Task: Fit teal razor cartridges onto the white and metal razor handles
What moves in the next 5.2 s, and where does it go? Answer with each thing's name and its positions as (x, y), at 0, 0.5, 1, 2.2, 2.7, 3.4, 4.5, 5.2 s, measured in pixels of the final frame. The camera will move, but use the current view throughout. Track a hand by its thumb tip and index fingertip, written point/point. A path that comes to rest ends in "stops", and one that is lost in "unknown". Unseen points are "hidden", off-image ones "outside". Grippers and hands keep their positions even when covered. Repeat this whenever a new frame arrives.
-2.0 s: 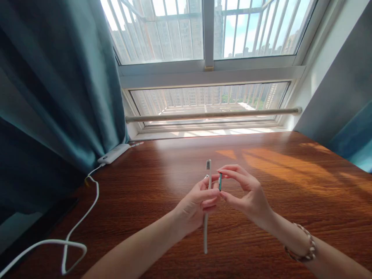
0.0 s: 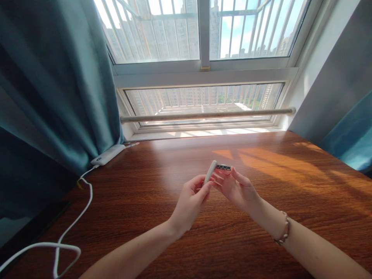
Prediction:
white toothbrush: (205, 184) (208, 186) (211, 190) (209, 190) (206, 184) (209, 187) stops
left hand: (215, 183)/(219, 182) (216, 186)/(220, 186) (218, 189)/(221, 190) (217, 188)/(220, 190) (215, 185)/(217, 187) (216, 188)/(219, 188) stops
right hand: (231, 167)/(220, 168) (230, 170)/(220, 170) (228, 171)/(217, 171) (225, 173)/(216, 174) (223, 182)/(218, 169) (224, 180)/(221, 165) (227, 183)/(222, 166) (227, 183)/(223, 167)

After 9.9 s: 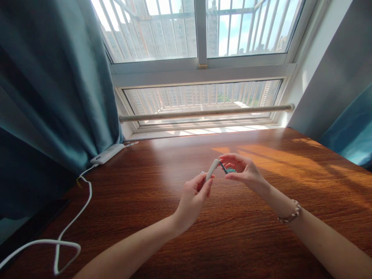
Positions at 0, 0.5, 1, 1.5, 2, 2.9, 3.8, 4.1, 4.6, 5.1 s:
right hand: (225, 178)/(221, 159) (225, 178)/(222, 162) (225, 178)/(220, 163) (225, 175)/(222, 161) (225, 174)/(223, 161) (225, 177)/(223, 162) (228, 168)/(220, 162) (231, 168)/(220, 164) (222, 172)/(219, 161) (223, 177)/(227, 153)

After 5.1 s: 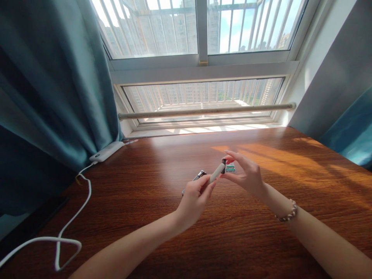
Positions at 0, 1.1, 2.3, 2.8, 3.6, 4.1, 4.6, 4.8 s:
left hand: (215, 183)/(218, 185) (212, 177)/(213, 184) (214, 179)/(215, 188) (214, 179)/(211, 191) (215, 182)/(216, 188) stops
right hand: (222, 176)/(227, 152) (224, 175)/(223, 156) (229, 170)/(223, 161) (232, 167)/(221, 159) (233, 166)/(220, 165) (229, 170)/(219, 165) (227, 168)/(219, 165) (223, 172)/(219, 161)

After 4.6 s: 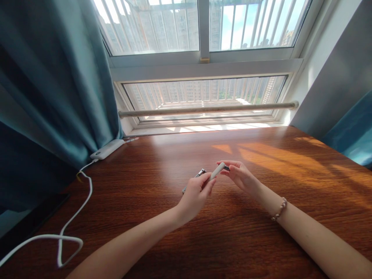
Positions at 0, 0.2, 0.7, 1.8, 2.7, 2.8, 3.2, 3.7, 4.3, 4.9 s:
white toothbrush: (210, 179) (208, 178) (206, 176) (207, 177) (205, 176) (209, 179) (210, 181) (208, 179) (201, 172) (209, 182)
teal razor cartridge: (224, 167) (222, 167) (221, 166) (222, 164) (220, 166) (220, 166) (219, 167) (221, 166) (222, 166) (231, 173)
left hand: (216, 180)/(216, 187) (214, 178)/(215, 186) (213, 176)/(216, 181) (213, 177)/(216, 183) (213, 176)/(215, 181) (216, 179)/(218, 184) (217, 181)/(219, 185) (215, 178)/(216, 184) (208, 171)/(209, 180) (211, 185)/(211, 187)
right hand: (228, 167)/(220, 164) (224, 171)/(220, 160) (222, 173)/(220, 163) (225, 165)/(220, 162) (226, 161)/(216, 166) (227, 161)/(216, 166) (226, 161)/(216, 166) (227, 161)/(217, 166) (220, 171)/(220, 161) (228, 183)/(229, 169)

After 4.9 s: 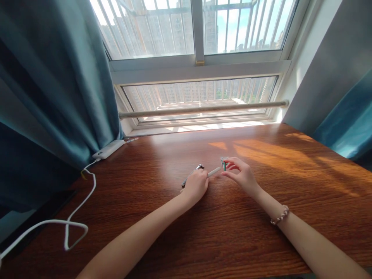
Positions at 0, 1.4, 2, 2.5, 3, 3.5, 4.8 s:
teal razor cartridge: (224, 166) (216, 178) (217, 178) (218, 176) (217, 177) (220, 176) (218, 161)
metal razor handle: (192, 176) (192, 176) (192, 176) (192, 176) (192, 176) (191, 174) (204, 183)
left hand: (207, 178)/(207, 180) (214, 177)/(220, 174) (217, 185)/(217, 170) (218, 184)/(219, 172) (217, 180)/(222, 181) (212, 171)/(214, 176) (207, 165)/(206, 184)
right hand: (222, 174)/(223, 162) (220, 185)/(219, 166) (218, 184)/(216, 172) (220, 183)/(217, 171) (219, 184)/(217, 172) (220, 183)/(219, 170) (222, 169)/(216, 155)

